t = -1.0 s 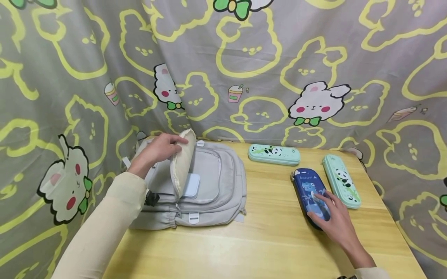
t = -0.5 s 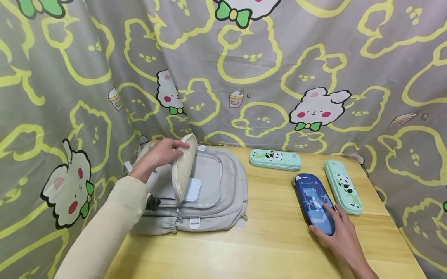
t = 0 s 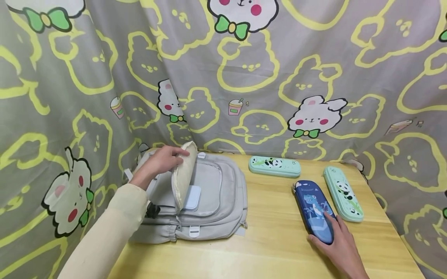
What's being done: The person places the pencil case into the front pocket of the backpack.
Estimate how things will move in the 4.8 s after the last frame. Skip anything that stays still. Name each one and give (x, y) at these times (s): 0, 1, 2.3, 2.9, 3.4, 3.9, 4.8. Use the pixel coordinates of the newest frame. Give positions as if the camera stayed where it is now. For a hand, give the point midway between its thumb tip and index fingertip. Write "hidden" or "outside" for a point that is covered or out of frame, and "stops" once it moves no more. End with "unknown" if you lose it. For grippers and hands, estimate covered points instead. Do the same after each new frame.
dark blue pencil case: (315, 211) (315, 211) (288, 194) (272, 192) (258, 191) (239, 187) (226, 183)
left hand: (184, 158) (184, 158) (185, 158) (188, 159) (193, 160) stops
right hand: (320, 223) (327, 225) (300, 206) (284, 201) (271, 200) (252, 194) (237, 189)

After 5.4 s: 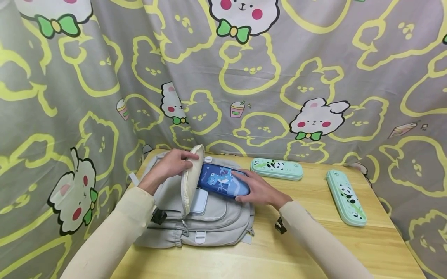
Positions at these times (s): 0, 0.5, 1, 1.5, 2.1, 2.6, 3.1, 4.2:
dark blue pencil case: (223, 181) (221, 180) (218, 180) (216, 180) (218, 180) (218, 180) (216, 179) (210, 177)
right hand: (234, 186) (232, 184) (229, 184) (227, 183) (232, 185) (236, 186) (236, 185) (220, 182)

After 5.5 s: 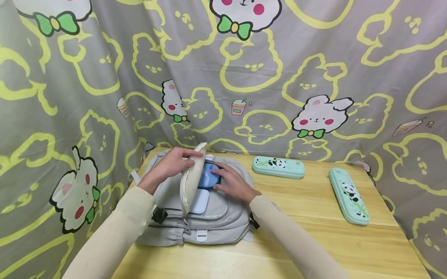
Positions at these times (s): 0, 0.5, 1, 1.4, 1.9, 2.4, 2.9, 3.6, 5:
right hand: (212, 180) (218, 178) (219, 179) (218, 179) (215, 180) (216, 178) (230, 176) (249, 173) (271, 168)

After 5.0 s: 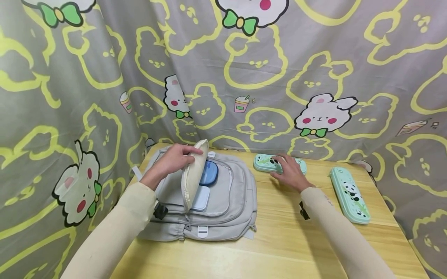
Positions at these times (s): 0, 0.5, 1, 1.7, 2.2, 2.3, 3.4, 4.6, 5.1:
mint green panda pencil case: (280, 164) (280, 164) (280, 165) (279, 167) (279, 169) (279, 169) (278, 169) (270, 173) (261, 178)
right hand: (273, 166) (278, 166) (284, 166) (289, 169) (290, 172) (290, 172) (293, 174) (285, 177) (276, 182)

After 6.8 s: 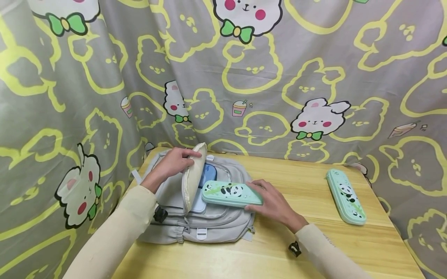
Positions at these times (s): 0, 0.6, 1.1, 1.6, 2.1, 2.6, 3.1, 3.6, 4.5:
mint green panda pencil case: (232, 194) (226, 194) (223, 194) (220, 194) (216, 193) (211, 193) (210, 192) (212, 194) (213, 196)
right hand: (247, 196) (240, 197) (237, 197) (233, 196) (227, 195) (221, 194) (220, 195) (223, 198) (232, 201)

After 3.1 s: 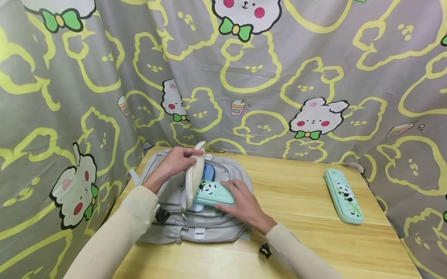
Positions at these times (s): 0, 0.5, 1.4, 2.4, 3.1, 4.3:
right hand: (218, 195) (222, 198) (230, 201) (228, 200) (221, 197) (213, 194)

